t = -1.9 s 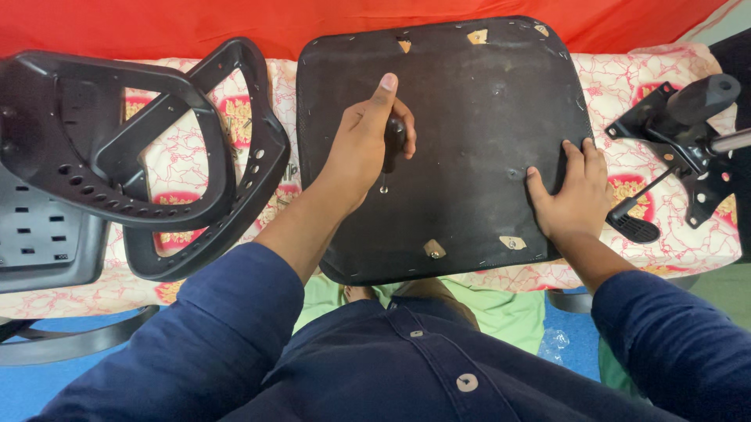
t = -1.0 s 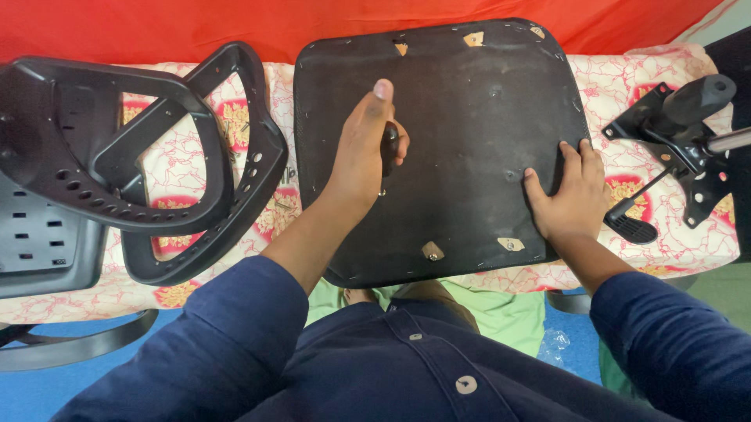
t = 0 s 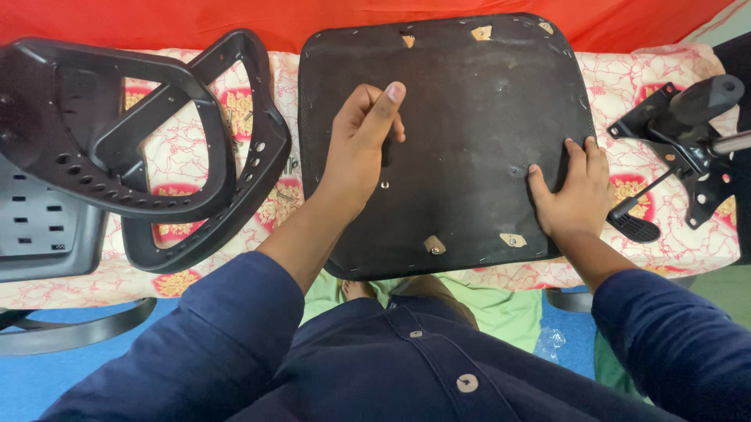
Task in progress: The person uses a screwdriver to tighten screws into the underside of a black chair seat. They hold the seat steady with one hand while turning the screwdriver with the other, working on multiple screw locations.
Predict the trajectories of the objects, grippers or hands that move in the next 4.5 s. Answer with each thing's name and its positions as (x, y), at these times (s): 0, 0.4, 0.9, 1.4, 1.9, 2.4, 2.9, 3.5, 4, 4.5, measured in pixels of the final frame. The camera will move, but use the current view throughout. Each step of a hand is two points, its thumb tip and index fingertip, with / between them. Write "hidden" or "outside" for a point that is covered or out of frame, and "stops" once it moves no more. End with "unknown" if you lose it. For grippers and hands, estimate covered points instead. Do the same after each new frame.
black-handled screwdriver: (387, 148) (387, 141) (381, 137) (370, 132) (384, 140) (382, 144) (379, 144) (411, 158) (409, 149) (403, 149)
left hand: (394, 86)/(390, 119) (379, 75)/(399, 124) (386, 76)/(393, 112) (352, 59)/(385, 98) (391, 63)/(397, 127) (355, 75)/(389, 130) (399, 81)/(385, 116) (436, 100)/(424, 154) (439, 99)/(413, 130) (409, 89)/(412, 145)

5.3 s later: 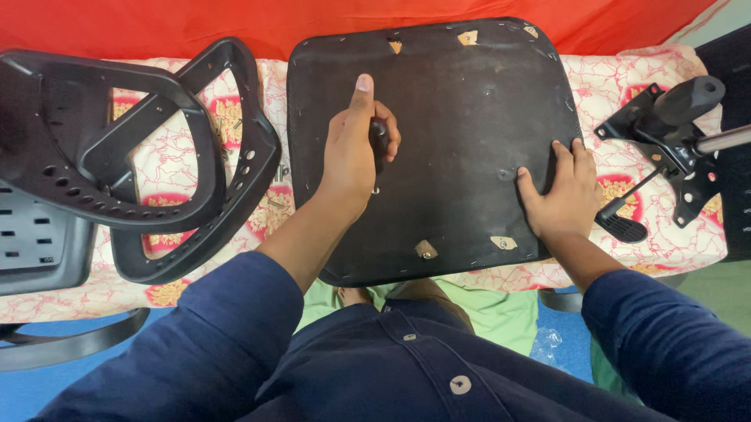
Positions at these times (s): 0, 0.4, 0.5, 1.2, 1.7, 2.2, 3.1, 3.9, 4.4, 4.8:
black-handled screwdriver: (378, 145) (377, 148) (372, 148) (380, 147) (375, 153) (374, 154) (390, 144) (333, 161) (383, 156) (347, 160)
left hand: (364, 79)/(387, 130) (395, 90)/(390, 123) (385, 83)/(387, 124) (376, 83)/(379, 125) (379, 96)/(375, 127) (367, 96)/(386, 147) (385, 105)/(398, 135) (308, 102)/(323, 144) (397, 107)/(394, 131) (339, 107)/(349, 143)

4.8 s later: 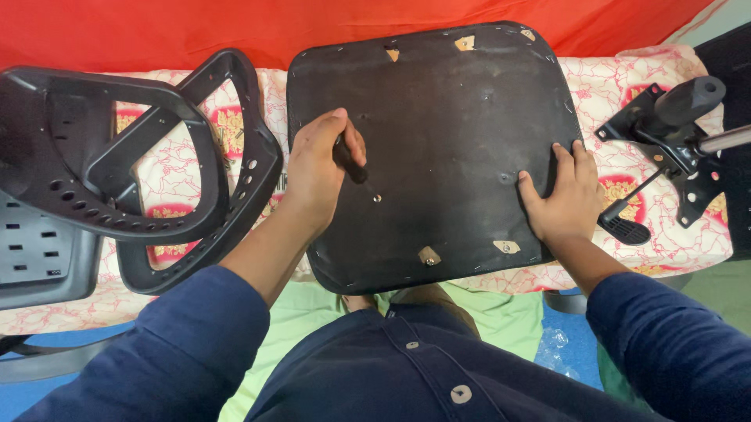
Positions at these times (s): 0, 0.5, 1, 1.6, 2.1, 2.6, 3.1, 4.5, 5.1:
black-handled screwdriver: (350, 164) (366, 167) (404, 170) (416, 146) (388, 167) (482, 149) (508, 146) (609, 146) (591, 140)
left hand: (341, 112)/(352, 147) (393, 122)/(367, 163) (444, 132)/(408, 162) (399, 144)/(410, 154) (297, 209)/(292, 200) (299, 211)/(298, 206) (300, 202)/(297, 204) (496, 177)/(495, 166) (505, 181)/(500, 168)
right hand: (523, 177)/(560, 145) (524, 177)/(561, 145) (524, 174)/(562, 143) (400, 162)/(398, 116) (391, 170)/(387, 135) (489, 142)/(494, 105) (518, 158)/(540, 96) (622, 152)/(630, 106) (604, 144)/(611, 92)

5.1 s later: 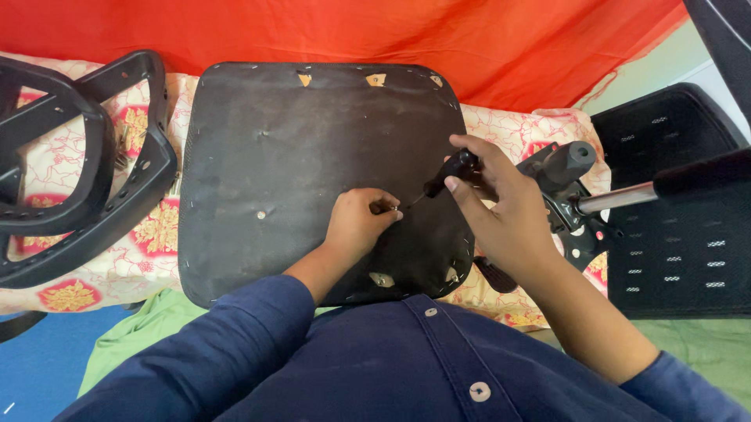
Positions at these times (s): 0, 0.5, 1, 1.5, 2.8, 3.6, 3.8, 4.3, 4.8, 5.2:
black-handled screwdriver: (442, 181) (424, 176) (423, 175) (422, 178) (430, 182) (419, 177) (435, 179) (433, 186) (423, 181) (424, 176)
small silver screw: (397, 209) (398, 208) (398, 207) (399, 207) (391, 208) (384, 209) stops
left hand: (398, 216)/(395, 204) (401, 216)/(398, 206) (403, 217)/(398, 208) (403, 216)/(397, 206) (368, 216)/(377, 195) (282, 199)/(263, 161) stops
right hand: (452, 185)/(456, 140) (432, 180)/(434, 132) (431, 178)/(434, 128) (424, 185)/(427, 141) (463, 149)/(437, 154) (458, 144)/(434, 147) (479, 144)/(462, 147) (477, 148)/(458, 159) (445, 136)/(451, 150) (449, 135)/(450, 144)

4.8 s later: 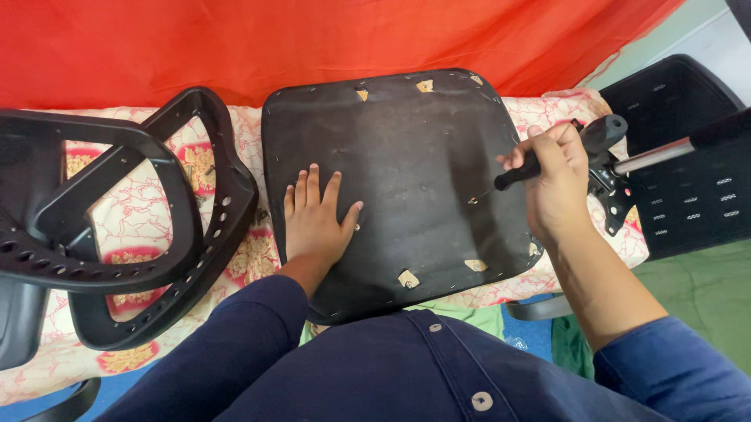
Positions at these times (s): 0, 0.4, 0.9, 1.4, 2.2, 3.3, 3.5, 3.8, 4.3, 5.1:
small silver screw: (473, 200) (481, 201) (487, 201) stops
right hand: (537, 131)/(543, 143) (544, 130)/(543, 137) (553, 134)/(536, 138) (538, 134)/(515, 144) (558, 123)/(528, 132) (541, 132)/(546, 140) (540, 130)/(537, 136) (557, 126)/(526, 135) (549, 123)/(541, 134) (537, 130)/(525, 143)

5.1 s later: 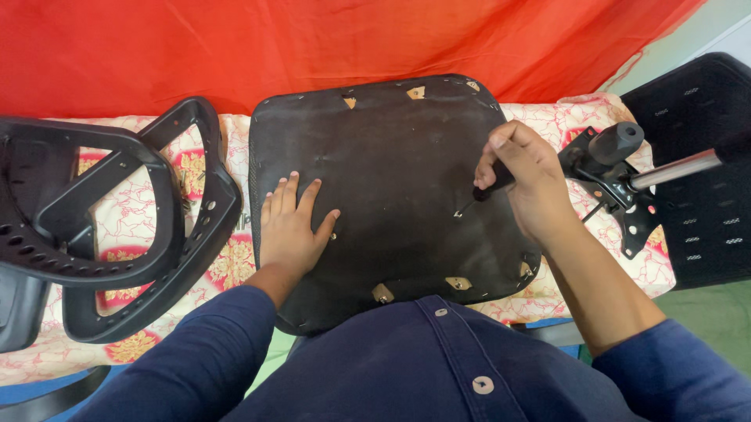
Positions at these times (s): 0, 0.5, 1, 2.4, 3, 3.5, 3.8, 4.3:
right hand: (501, 137)/(491, 151) (485, 148)/(486, 153) (512, 137)/(480, 150) (511, 141)/(478, 151) (509, 137)/(489, 139) (489, 148)/(497, 151) (510, 142)/(480, 146) (491, 148)/(499, 151)

